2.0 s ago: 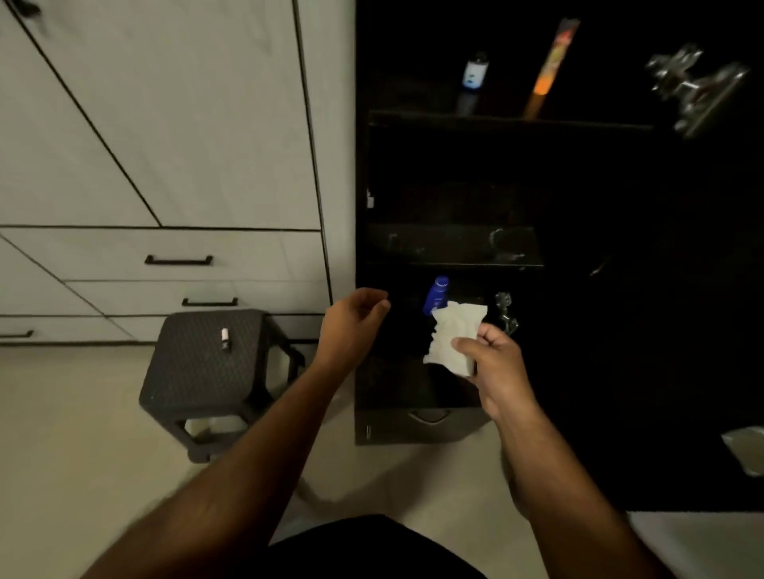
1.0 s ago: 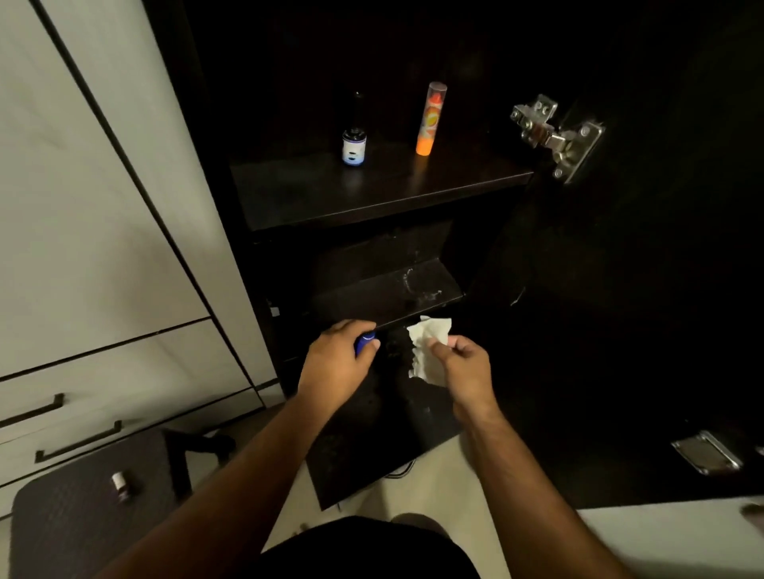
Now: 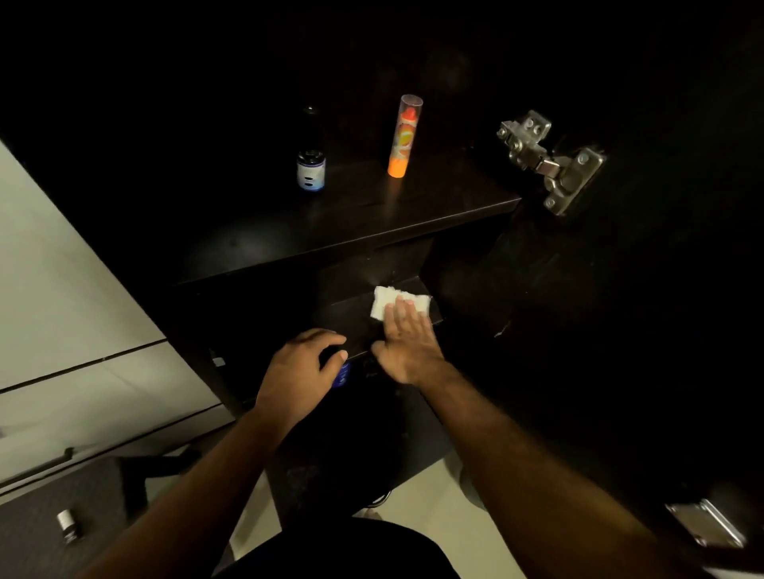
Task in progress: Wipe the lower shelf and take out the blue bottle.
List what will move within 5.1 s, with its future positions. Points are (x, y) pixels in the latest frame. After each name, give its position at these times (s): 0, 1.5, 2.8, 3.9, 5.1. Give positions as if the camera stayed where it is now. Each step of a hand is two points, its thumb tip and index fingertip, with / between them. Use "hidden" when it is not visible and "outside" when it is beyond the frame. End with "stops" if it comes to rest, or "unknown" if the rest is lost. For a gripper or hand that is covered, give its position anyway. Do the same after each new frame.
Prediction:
white paper tissue: (400, 303) (407, 282) (390, 299) (373, 326) (397, 319)
left hand: (341, 351)/(342, 337) (360, 371)/(357, 330) (354, 400)/(348, 337) (324, 420)/(309, 357) (332, 431)/(300, 378)
right hand: (376, 340)/(392, 301) (376, 292)/(408, 294) (360, 332)/(381, 297) (350, 364)/(364, 323) (392, 356)/(383, 317)

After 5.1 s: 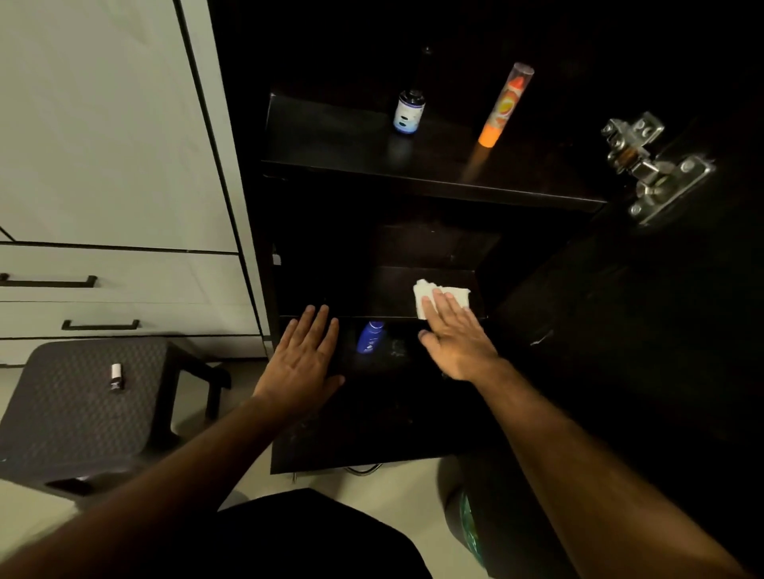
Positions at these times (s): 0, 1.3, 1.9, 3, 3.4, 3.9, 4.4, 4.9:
white paper tissue: (439, 298) (414, 279) (414, 290) (375, 295) (322, 289) (355, 279) (324, 271) (315, 299)
left hand: (345, 372)/(335, 312) (306, 389)/(307, 323) (315, 384)/(296, 324) (284, 383)/(266, 322) (287, 374)/(267, 314) (282, 372)/(261, 311) (269, 368)/(255, 307) (275, 368)/(262, 305)
right hand: (423, 330)/(427, 293) (383, 295)/(400, 278) (392, 316)/(404, 284) (349, 327)/(360, 288) (301, 326)/(302, 283) (312, 296)/(337, 265) (292, 331)/(290, 271) (328, 362)/(295, 299)

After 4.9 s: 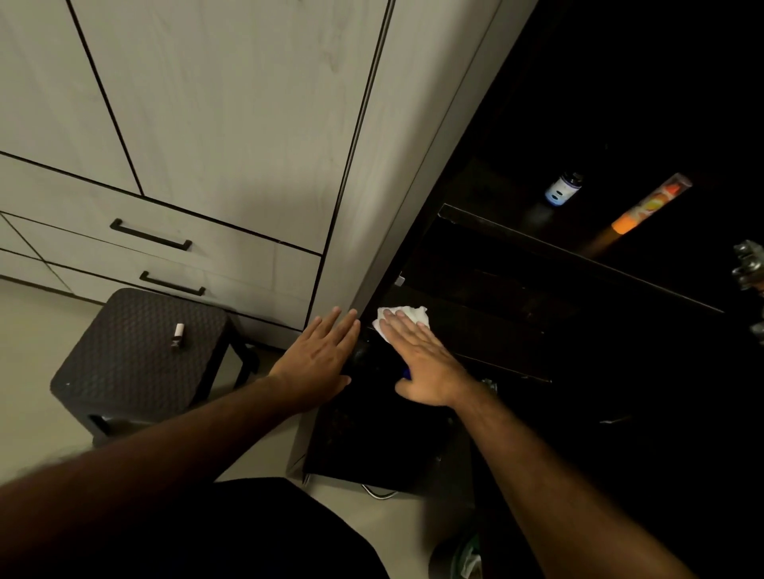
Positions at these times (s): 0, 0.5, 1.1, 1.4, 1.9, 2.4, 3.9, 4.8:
white paper tissue: (402, 320) (402, 319) (403, 325) (470, 323) (505, 342) (509, 345) (573, 343) hidden
left hand: (353, 374)/(358, 314) (352, 371)/(352, 312) (356, 382)/(356, 323) (359, 383)/(359, 323) (412, 395)/(421, 336) (424, 380)/(438, 326) (467, 357)/(459, 308) (454, 370)/(456, 317)
right hand: (399, 381)/(384, 315) (381, 383)/(377, 308) (391, 384)/(380, 318) (441, 373)/(453, 311) (481, 387)/(491, 329) (486, 386)/(495, 331) (532, 385)/(570, 335) (596, 352)/(646, 301)

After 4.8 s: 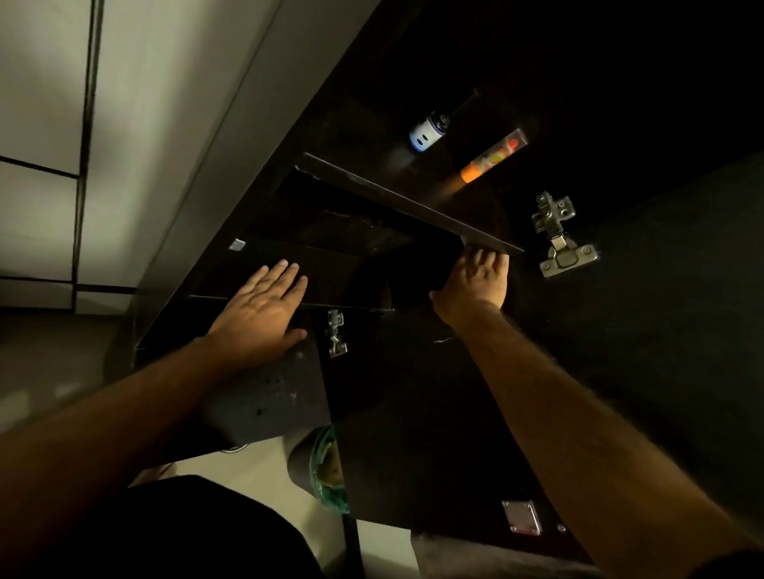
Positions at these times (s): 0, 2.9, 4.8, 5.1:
white paper tissue: hidden (412, 235) (389, 219) (361, 251)
left hand: (310, 326)/(306, 266) (278, 337)/(283, 278) (291, 326)/(303, 270) (289, 329)/(303, 270)
right hand: (435, 287)/(472, 239) (375, 236)/(398, 236) (402, 219)/(403, 215) (368, 256)/(363, 254)

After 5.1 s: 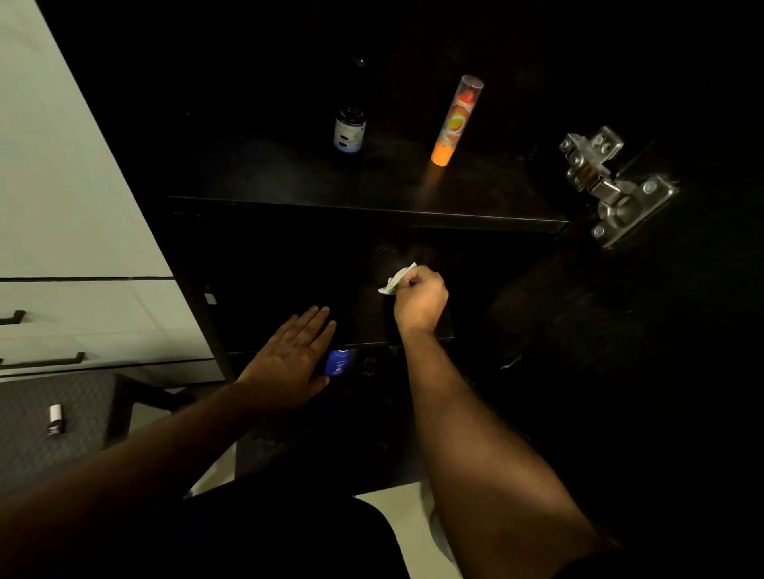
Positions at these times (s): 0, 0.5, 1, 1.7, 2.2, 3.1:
white paper tissue: (398, 279) (389, 242) (386, 241) (360, 278) (339, 259) (313, 277)
left hand: (331, 373)/(332, 312) (313, 382)/(316, 325) (306, 388)/(302, 326) (296, 396)/(290, 331) (305, 393)/(289, 331) (295, 404)/(285, 338)
right hand: (408, 283)/(399, 282) (401, 236)/(403, 234) (399, 234)/(399, 226) (370, 282)/(362, 279) (353, 254)/(352, 252) (324, 268)/(319, 271)

